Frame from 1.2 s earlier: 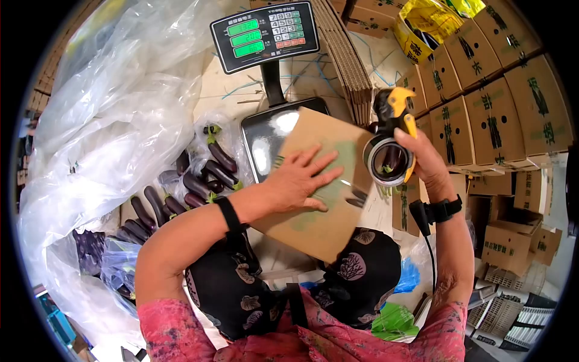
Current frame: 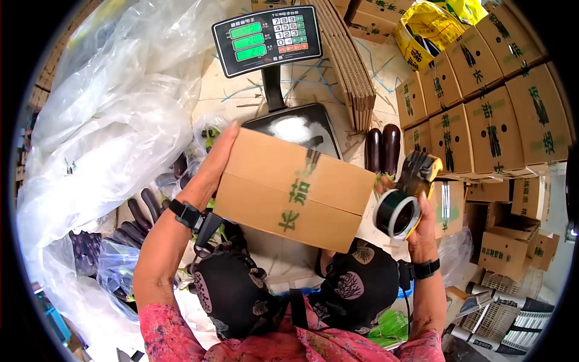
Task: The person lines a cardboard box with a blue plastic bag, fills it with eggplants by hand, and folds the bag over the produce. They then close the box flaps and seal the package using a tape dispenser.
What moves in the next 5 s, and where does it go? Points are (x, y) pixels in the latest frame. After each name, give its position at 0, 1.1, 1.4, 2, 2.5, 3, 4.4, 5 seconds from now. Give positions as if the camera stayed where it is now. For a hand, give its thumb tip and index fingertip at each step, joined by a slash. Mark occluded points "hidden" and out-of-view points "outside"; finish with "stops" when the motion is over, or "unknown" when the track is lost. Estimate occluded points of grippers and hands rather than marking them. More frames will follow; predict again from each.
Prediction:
brown cardboard box with green printed tape: (293, 189) (320, 187) (320, 187) (320, 187) (320, 187) (320, 187) (318, 189) (308, 183)
yellow tape dispenser: (407, 195) (333, 169) (312, 172) (298, 169) (283, 167) (282, 168) (294, 170) (290, 169)
left hand: (236, 123)/(250, 129) (262, 152)/(286, 152) (263, 150)/(276, 155) (195, 147)/(199, 152) (211, 153)/(214, 160) (203, 151)/(208, 158) (260, 144)/(260, 135) (260, 129)/(263, 120)
right hand: (422, 191)/(395, 179) (320, 207)/(342, 154) (307, 207)/(326, 156) (312, 198)/(324, 161) (299, 192)/(307, 156) (297, 193)/(303, 154) (303, 186)/(299, 154) (305, 185)/(306, 157)

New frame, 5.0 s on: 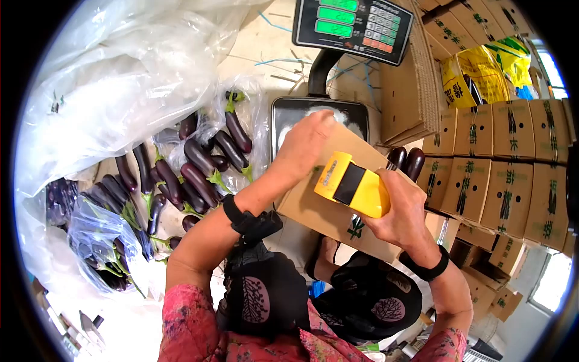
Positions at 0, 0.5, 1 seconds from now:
brown cardboard box with green printed tape: (344, 192) (351, 192) (363, 199)
yellow tape dispenser: (353, 185) (395, 211) (426, 236)
left hand: (330, 125)/(328, 113) (339, 136)/(334, 110) (343, 129)/(333, 105)
right hand: (362, 206)/(376, 179) (403, 232)/(419, 207) (424, 250)/(439, 232)

